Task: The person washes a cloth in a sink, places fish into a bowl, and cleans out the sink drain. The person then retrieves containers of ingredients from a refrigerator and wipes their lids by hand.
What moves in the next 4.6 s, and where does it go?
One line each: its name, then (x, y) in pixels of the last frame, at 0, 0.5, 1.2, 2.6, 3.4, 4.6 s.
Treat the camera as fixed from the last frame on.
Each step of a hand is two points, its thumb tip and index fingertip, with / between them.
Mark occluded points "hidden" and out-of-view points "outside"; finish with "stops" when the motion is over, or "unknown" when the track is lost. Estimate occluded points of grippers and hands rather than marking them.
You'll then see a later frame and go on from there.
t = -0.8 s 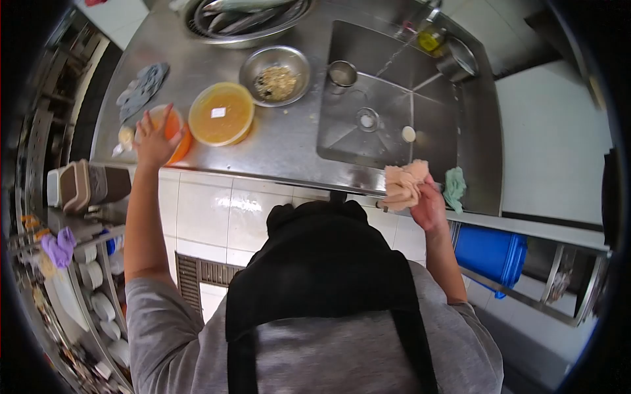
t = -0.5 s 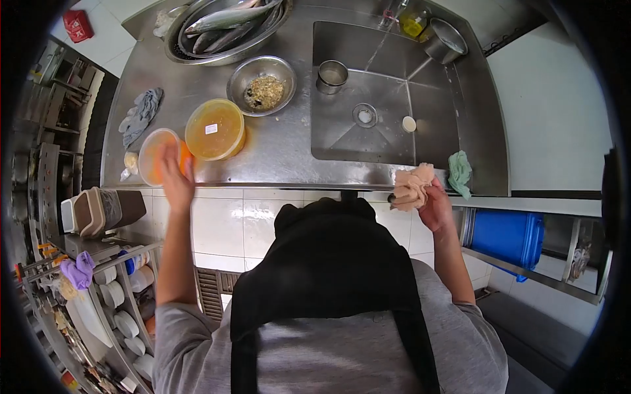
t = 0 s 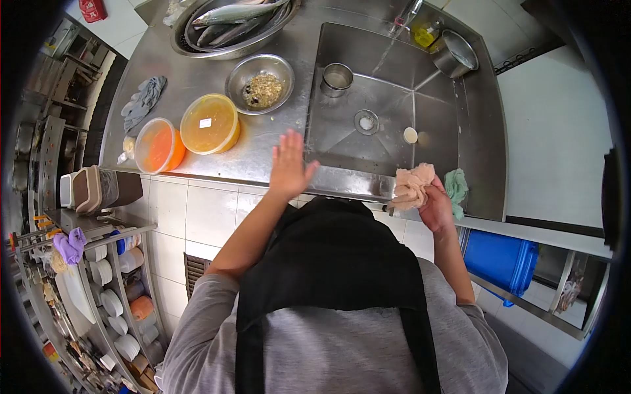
peach cloth: (412, 186) (470, 178) (467, 183) (393, 50) (390, 45) (394, 43)
left hand: (309, 161)/(289, 134) (345, 152)/(337, 118) (402, 77)/(395, 77) (389, 34)/(393, 36) (382, 42)/(391, 49) (396, 52)/(391, 40)
right hand: (426, 187)/(422, 168) (481, 179)/(480, 163) (477, 185)/(475, 172) (401, 33)/(395, 30) (393, 35)/(393, 45) (404, 36)/(400, 39)

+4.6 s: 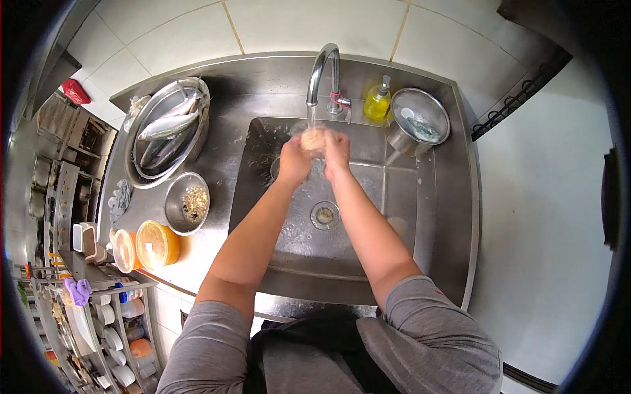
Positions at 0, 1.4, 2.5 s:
peach cloth: (314, 140) hidden (212, 301)
left hand: (315, 153)/(313, 135) (302, 229)/(298, 226) (225, 305)/(214, 298)
right hand: (324, 128)/(323, 131) (271, 194)/(272, 208) (347, 104)/(358, 98)

